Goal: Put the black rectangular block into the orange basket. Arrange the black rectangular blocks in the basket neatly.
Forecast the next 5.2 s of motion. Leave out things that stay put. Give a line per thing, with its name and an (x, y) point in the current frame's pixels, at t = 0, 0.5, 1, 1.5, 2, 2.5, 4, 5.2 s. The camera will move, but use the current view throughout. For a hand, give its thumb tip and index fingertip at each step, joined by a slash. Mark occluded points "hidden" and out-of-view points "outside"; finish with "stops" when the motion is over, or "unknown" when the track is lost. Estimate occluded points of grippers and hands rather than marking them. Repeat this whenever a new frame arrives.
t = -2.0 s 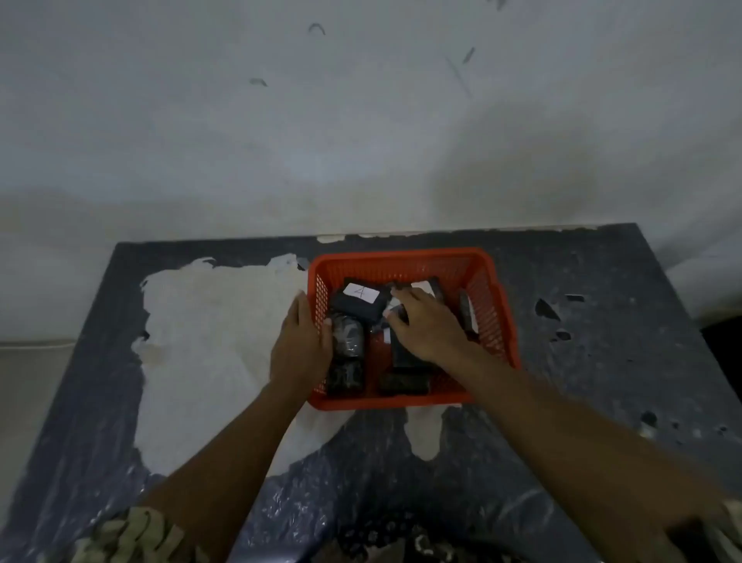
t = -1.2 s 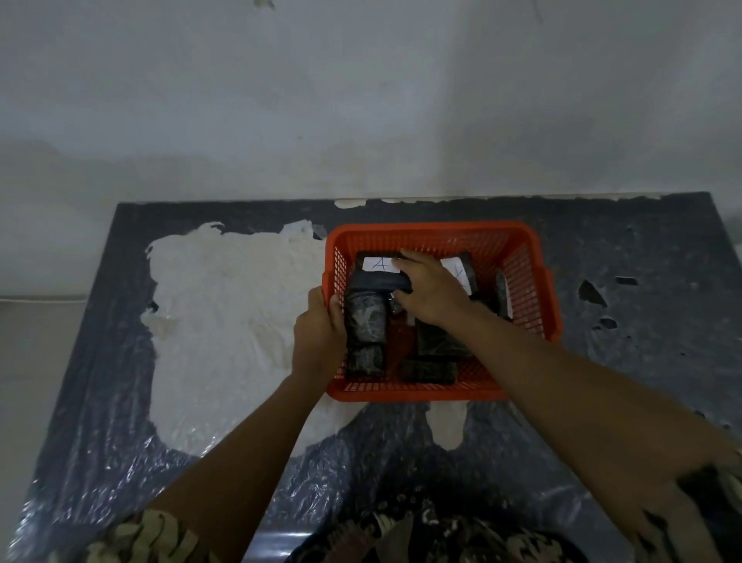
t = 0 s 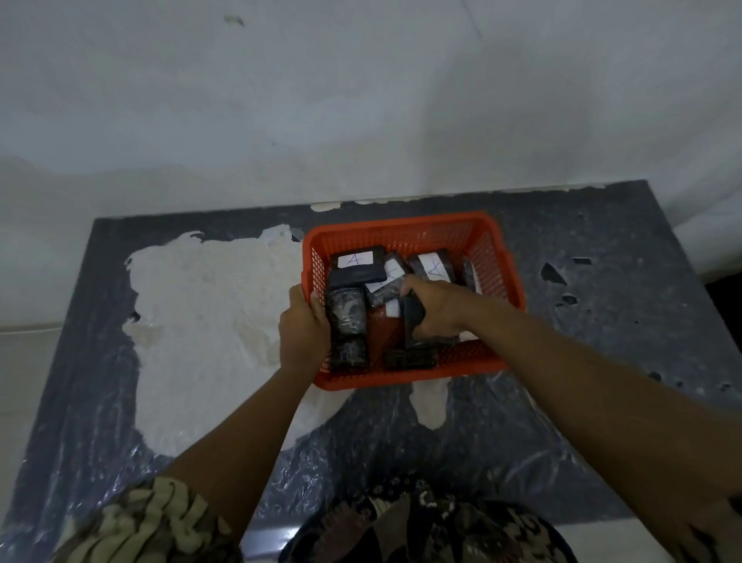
large black block with bold A label: (416, 318) (488, 259) (549, 278) (544, 303) (543, 297) stops
plastic-wrapped black block with A label: (347, 311) (347, 311) (347, 311) (347, 311) (347, 311) (349, 307) (404, 315) (402, 307)
glossy black block with A label: (349, 353) (349, 353) (349, 353) (349, 353) (349, 353) (349, 353) (349, 353) (357, 315)
right hand: (414, 338)/(401, 296) (477, 275)/(496, 240) (547, 290)/(559, 273) (539, 338)/(542, 310) (527, 263)/(536, 247) (356, 294)/(361, 310) (408, 335)/(405, 316) (356, 320)/(349, 305)

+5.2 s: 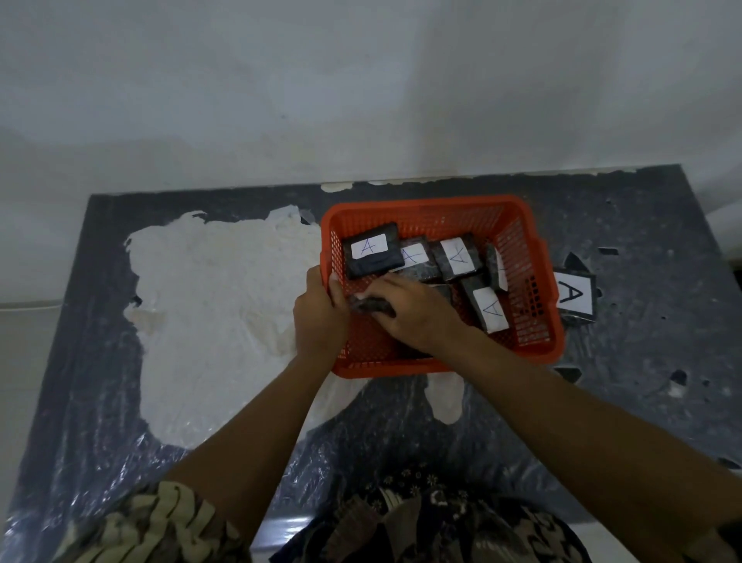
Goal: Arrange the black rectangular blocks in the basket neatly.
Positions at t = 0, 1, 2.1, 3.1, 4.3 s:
glossy black block with A label: (373, 305) (368, 330) stops
right hand: (373, 312)/(366, 296) (407, 272)/(410, 233) (426, 269)/(433, 224) (461, 326)/(475, 291) (475, 253)/(493, 241)

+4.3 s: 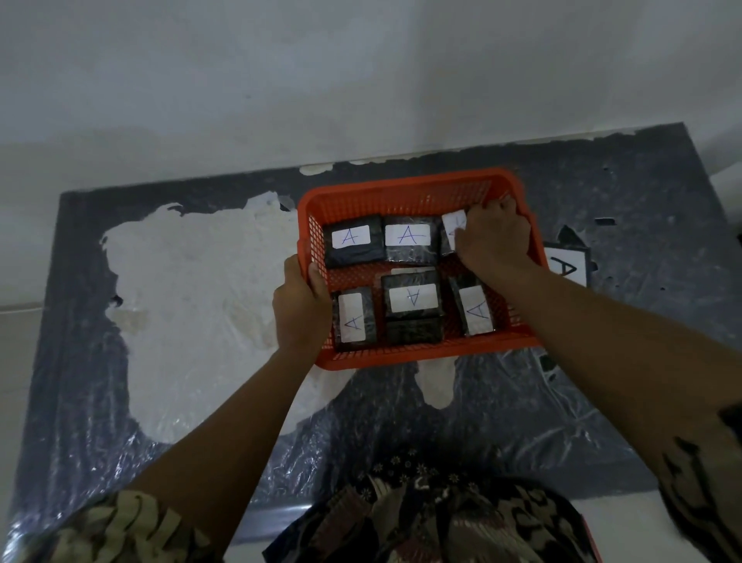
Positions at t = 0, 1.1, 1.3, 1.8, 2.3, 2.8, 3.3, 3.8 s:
slim black block with A label: hidden (356, 245) (356, 254) (361, 270) (348, 267) (346, 275) stops
right hand: (462, 231)/(481, 218) (366, 249)/(360, 231) (359, 247)/(357, 244) (382, 287)/(362, 265) (353, 266)/(363, 247) (355, 273)/(357, 252) (411, 288)/(413, 264) (413, 294)/(420, 246)

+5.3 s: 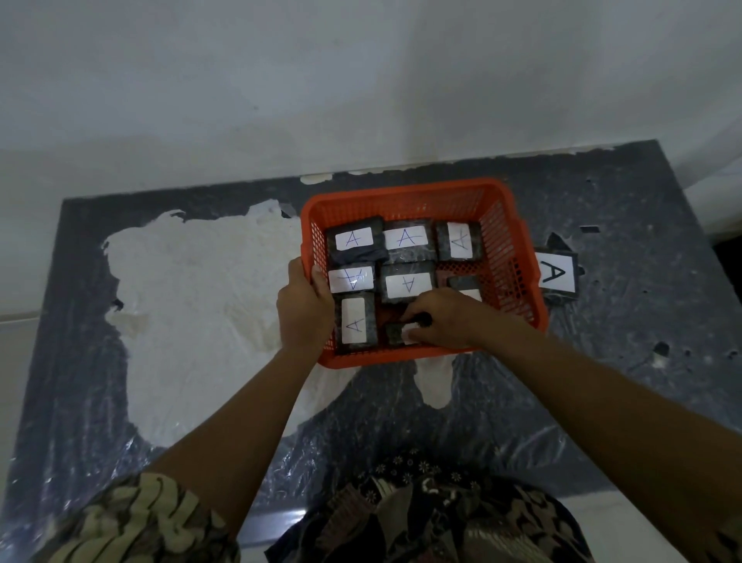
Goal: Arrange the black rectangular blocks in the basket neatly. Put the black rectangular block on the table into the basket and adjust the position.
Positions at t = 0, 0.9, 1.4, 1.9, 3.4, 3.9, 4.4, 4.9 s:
black block with long white A label: (466, 289) (472, 313) (481, 301) hidden (486, 308) stops
large black block with bold A label: (555, 273) (555, 273) (555, 273) (555, 273) (541, 275) (544, 247) (482, 239) (465, 250)
left hand: (317, 268)/(309, 264) (318, 267)/(310, 263) (318, 267)/(309, 264) (318, 267)/(310, 263) (502, 182)/(473, 188) (459, 186)/(428, 199) (421, 191)/(398, 197) (424, 265)/(421, 232)
right hand: (404, 331)/(402, 322) (450, 284)/(460, 276) (468, 301)/(471, 276) (418, 292)/(423, 280) (537, 266)/(556, 264) (543, 241)/(574, 223) (479, 229)/(493, 203) (457, 237)/(466, 215)

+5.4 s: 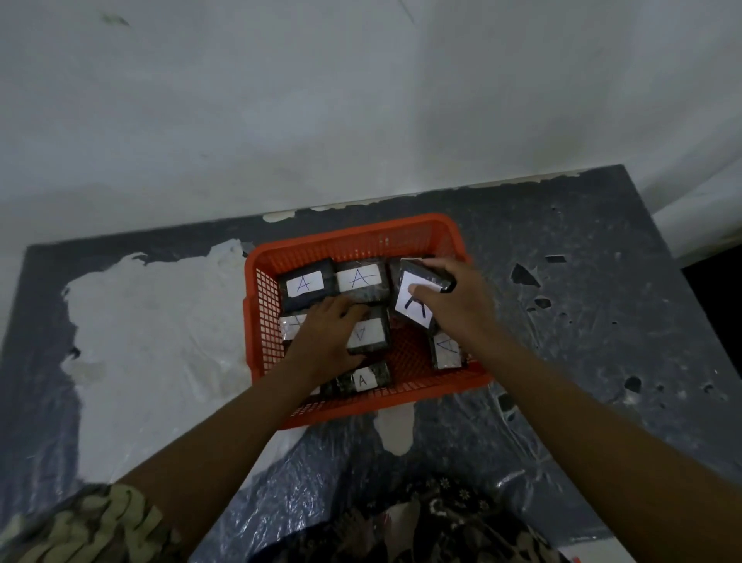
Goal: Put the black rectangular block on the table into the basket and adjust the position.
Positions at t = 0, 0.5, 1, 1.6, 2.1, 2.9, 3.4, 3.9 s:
large black block with bold A label: (420, 294) (374, 323) (359, 334) (362, 335) (364, 336) (360, 336) (360, 337) (344, 327)
plastic-wrapped black block with A label: (365, 331) (321, 301) (326, 300) (378, 319) (413, 313) (402, 335) (409, 336) (409, 336)
left hand: (373, 355)/(366, 306) (342, 327)/(307, 278) (340, 321)/(312, 275) (385, 347)/(381, 285) (372, 358)/(356, 296) (370, 359)/(354, 297) (371, 360)/(357, 300) (413, 370)/(404, 302)
right hand: (412, 284)/(416, 261) (366, 308)/(370, 292) (348, 314)/(348, 301) (384, 300)/(382, 281) (426, 311)/(421, 295) (399, 353)/(409, 316) (441, 342)/(434, 317) (457, 344)/(445, 311)

